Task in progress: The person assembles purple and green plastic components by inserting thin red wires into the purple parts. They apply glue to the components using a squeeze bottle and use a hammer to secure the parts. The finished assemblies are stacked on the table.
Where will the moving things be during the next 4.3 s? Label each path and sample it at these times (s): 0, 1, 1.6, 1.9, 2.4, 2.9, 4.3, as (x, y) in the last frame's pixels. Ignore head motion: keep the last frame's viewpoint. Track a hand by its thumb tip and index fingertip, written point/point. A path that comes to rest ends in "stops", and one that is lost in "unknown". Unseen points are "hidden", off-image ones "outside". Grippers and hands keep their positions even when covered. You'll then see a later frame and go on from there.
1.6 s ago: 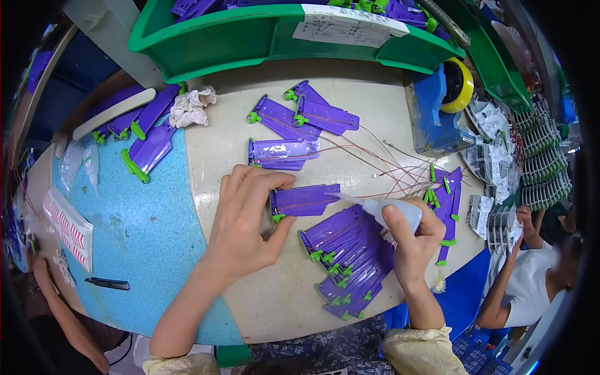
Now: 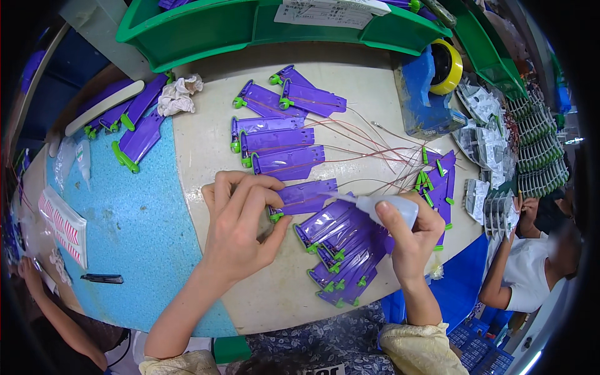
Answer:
translucent glue squeeze bottle: (390, 210) (413, 210) (379, 79) (379, 79) (379, 79) (383, 173) (390, 244)
crumpled white tissue: (178, 96) (178, 96) (258, 157) (335, 181) (220, 119) (148, 167) (148, 167)
purple wing with green motor and wire: (306, 197) (301, 171) (301, 171) (296, 169) (298, 148) stops
purple wing with green motor and wire: (328, 221) (311, 206) (308, 209) (308, 209) (308, 209) (305, 173) (305, 173)
purple wing with green motor and wire: hidden (344, 227) (344, 227) (344, 227) (344, 227) (337, 211) (314, 195)
purple wing with green motor and wire: hidden hidden hidden hidden hidden (345, 234) (321, 223)
left hand: (279, 218)/(275, 208) (285, 227)/(280, 213) (240, 188)/(237, 174) (274, 192)/(276, 172) (281, 211)/(281, 192) (311, 241)/(306, 224) (300, 247)/(293, 238)
right hand: (370, 207)/(375, 204) (402, 200)/(399, 201) (364, 151)/(389, 116) (338, 186)/(333, 171) (301, 149)/(315, 90) (373, 173)/(373, 151) (377, 236)/(383, 233)

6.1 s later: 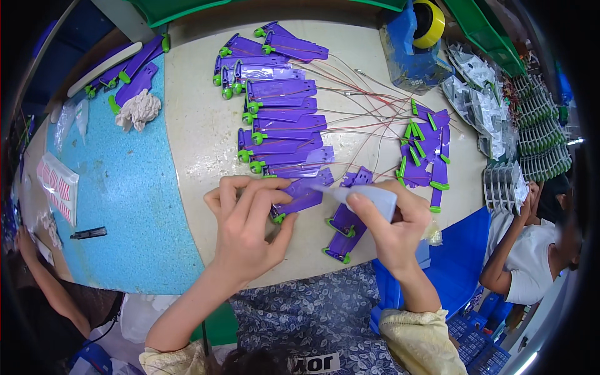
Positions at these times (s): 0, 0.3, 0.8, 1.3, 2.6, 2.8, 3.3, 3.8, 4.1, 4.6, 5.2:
translucent glue squeeze bottle: (369, 202) (395, 206) (375, 209) (420, 214) (361, 254) (357, 240) (333, 219) (372, 190) (339, 190) (329, 182) (315, 154)
purple wing with green motor and wire: (305, 192) (308, 191) (289, 176) (289, 176) (289, 176) (289, 176) (289, 176) (294, 179) (298, 171) stops
purple wing with green motor and wire: (350, 204) (350, 204) (315, 203) (304, 203) stops
purple wing with green motor and wire: (345, 240) (345, 240) (345, 240) (348, 232) (313, 235) stops
left hand: (285, 217)/(282, 204) (295, 226)/(296, 210) (292, 231)/(285, 222) (323, 267)/(317, 250) (215, 227)/(209, 212) (215, 227)/(210, 214) (216, 229)/(213, 216) (245, 200)/(271, 175) (235, 209)/(255, 183) (235, 203)/(263, 179) (236, 204)/(261, 180)
right hand: (364, 201)/(369, 199) (384, 199)/(387, 200) (358, 207)/(368, 201) (407, 209)/(406, 210) (336, 252)/(350, 246) (330, 237)/(347, 230) (307, 218)/(325, 205) (361, 183)/(361, 183) (322, 192)/(334, 180) (309, 190)/(324, 174) (295, 164)/(312, 147)

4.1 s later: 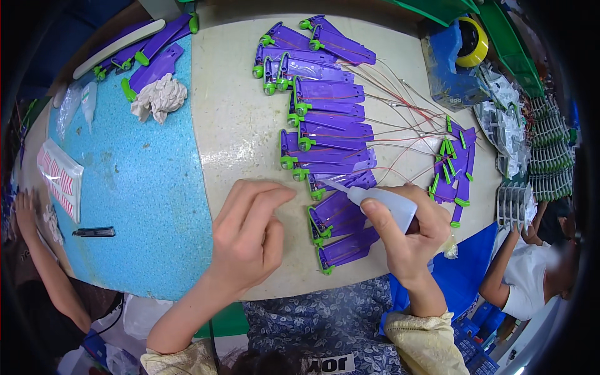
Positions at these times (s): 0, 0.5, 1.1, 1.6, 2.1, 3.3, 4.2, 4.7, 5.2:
translucent glue squeeze bottle: (386, 207) (381, 200) (371, 168) (403, 138) (404, 115) (333, 57) (357, 21) (377, 25) (389, 44)
purple wing with green motor and wire: (329, 94) (329, 94) (329, 94) (329, 94) (338, 90) hidden (341, 92) stops
left hand: (267, 216)/(294, 190) (267, 209)/(302, 187) (269, 211)/(301, 188) (246, 195)/(272, 166) (263, 157)/(305, 121) (231, 141)/(258, 110) (232, 145)/(258, 116) (228, 126)/(249, 101) (285, 56)/(306, 13)
right hand: (365, 205)/(377, 194) (355, 204)/(370, 189) (346, 177)/(364, 160) (373, 141)/(386, 134) (374, 127)/(386, 118) (312, 79)/(332, 65) (345, 24)/(355, 35) (364, 26)/(371, 35) (370, 50)/(377, 58)

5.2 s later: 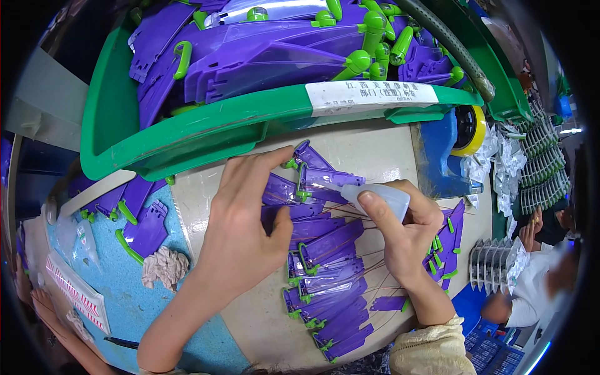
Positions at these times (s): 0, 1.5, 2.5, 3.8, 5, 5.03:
translucent glue squeeze bottle: (381, 201) (401, 137) stops
purple wing with green motor and wire: (349, 343) (349, 343) (362, 345) (379, 344) (396, 328) (394, 329)
left hand: (273, 206)/(288, 154) (295, 197)/(316, 161) (349, 363)/(344, 337) (367, 360)/(365, 335) (383, 337)/(378, 310) (381, 338)/(374, 310)
right hand: (360, 196)/(366, 196) (428, 206)/(434, 190) (438, 207)/(434, 193) (426, 231)/(429, 217) (439, 268)/(446, 255) (442, 251)/(452, 232)

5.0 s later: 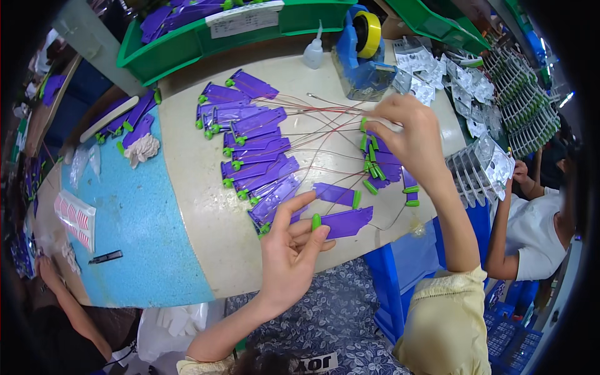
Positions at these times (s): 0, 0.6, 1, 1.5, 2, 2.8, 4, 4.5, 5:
purple wing with green motor and wire: (292, 231) (292, 231) (292, 231) (292, 231) (292, 231) (302, 239) (299, 249) (300, 273) (283, 266)
purple wing with green motor and wire: (344, 223) (312, 234) (315, 245) (315, 264) (315, 292) (294, 286) hidden hidden hidden
purple wing cover with green tip: (337, 195) (337, 195) (337, 195) (337, 195) (337, 195) (337, 195) (337, 195) (337, 194) (286, 198)
purple wing cover with green tip: hidden hidden (389, 149) (389, 149) (393, 137) (295, 244) (295, 253) (298, 274) (279, 265)
left hand: (327, 228)/(313, 194) (284, 240)/(268, 209) (324, 246)/(328, 242) (322, 264)/(321, 261) (309, 305)/(309, 290) (279, 298)/(282, 287) (303, 260)/(305, 251) (302, 278)/(302, 275) (273, 277)/(268, 267)
right hand: (374, 130)/(374, 107) (361, 209)/(365, 206) (351, 236)/(350, 223) (390, 198)/(394, 189) (394, 142)/(395, 132) (301, 249)/(286, 233) (341, 233)/(345, 223) (348, 208)/(349, 197) (283, 194)/(284, 182)

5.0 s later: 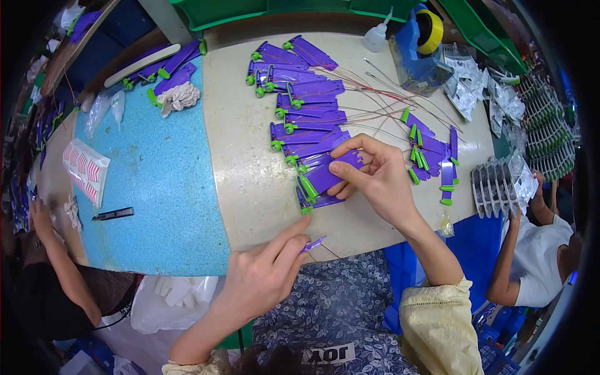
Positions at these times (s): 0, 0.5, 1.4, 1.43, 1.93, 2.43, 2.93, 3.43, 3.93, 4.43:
purple wing with green motor and wire: (323, 194) (308, 199) (304, 180) (304, 180) (304, 180) (312, 187) (317, 201) (333, 208) (331, 214) (322, 212)
purple wing with green motor and wire: (311, 246) (289, 225) (312, 238) (310, 239) (311, 229) (293, 246) (280, 220) (311, 210) (315, 214) (316, 224)
purple wing cover with green tip: (330, 172) (323, 183) (317, 225) (316, 225) (310, 227) (293, 245) (280, 219) (311, 209) (315, 212) hidden
purple wing cover with green tip: (312, 244) (286, 224) hidden hidden hidden hidden hidden hidden hidden hidden
purple wing cover with green tip: (454, 144) (454, 144) (454, 144) (454, 144) (451, 138) (312, 184) (312, 198) (332, 207) (330, 213) (325, 211)
left hand: (304, 256)/(301, 244) (283, 231)/(279, 218) (332, 223)/(333, 218) (330, 221)/(333, 220) (316, 229)/(311, 219) (288, 255)/(280, 245) (274, 235)/(268, 221) (332, 218)/(322, 195) (332, 219)/(321, 198) (337, 222)/(333, 218)
right hand: (329, 168)/(329, 156) (321, 195)/(318, 173) (388, 225)/(394, 211) (388, 231)/(393, 220) (448, 141)/(456, 145) (317, 176)/(316, 168) (309, 213)/(317, 190) (327, 219)/(346, 197) (331, 220)/(340, 202) (384, 193)/(387, 184)

